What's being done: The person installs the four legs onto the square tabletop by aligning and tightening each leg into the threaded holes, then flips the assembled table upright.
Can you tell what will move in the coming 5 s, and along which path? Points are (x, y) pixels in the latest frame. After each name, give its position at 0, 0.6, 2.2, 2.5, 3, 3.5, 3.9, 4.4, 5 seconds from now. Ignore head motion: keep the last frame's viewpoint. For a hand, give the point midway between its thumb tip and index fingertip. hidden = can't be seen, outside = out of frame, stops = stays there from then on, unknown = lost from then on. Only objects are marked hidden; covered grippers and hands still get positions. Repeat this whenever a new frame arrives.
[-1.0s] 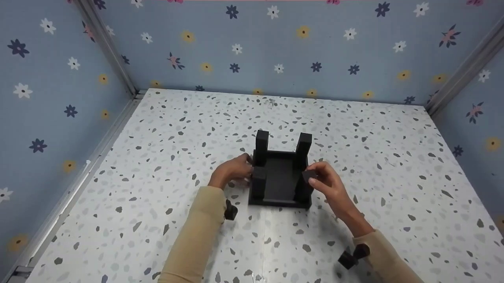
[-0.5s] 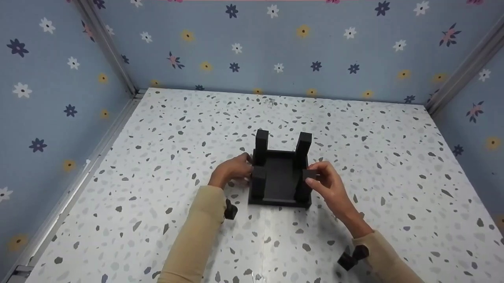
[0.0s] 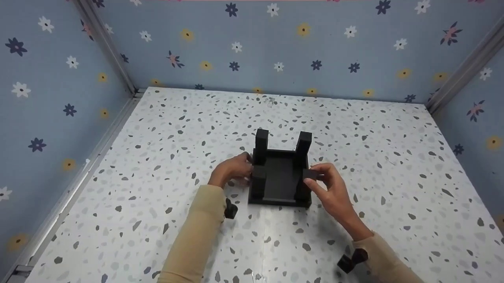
small black square table: (280, 177) (280, 177) (280, 177) (280, 177) (280, 177) (280, 177) (280, 177) (283, 170) (287, 167)
black table leg: (306, 184) (305, 184) (305, 184) (305, 184) (305, 184) (305, 184) (305, 184) (307, 188) (313, 195)
left hand: (251, 163) (252, 163) (251, 163) (251, 163) (250, 162) (250, 163) (249, 162) (252, 153) (253, 152)
right hand: (303, 171) (303, 171) (312, 161) (310, 161) (306, 164) (302, 164) (299, 164) (306, 158) (309, 157)

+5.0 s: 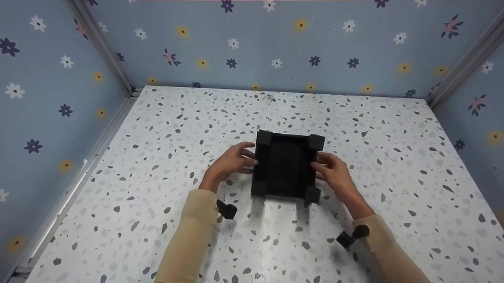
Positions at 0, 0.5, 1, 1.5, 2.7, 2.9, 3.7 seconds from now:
small black square table: (285, 165) (289, 163) (296, 150) (302, 156) (300, 153) (300, 153) (300, 159)
left hand: (251, 150) (255, 150) (259, 139) (263, 143) (262, 147) (261, 149) (260, 152)
right hand: (308, 155) (311, 157) (322, 145) (330, 154) (329, 160) (327, 163) (327, 168)

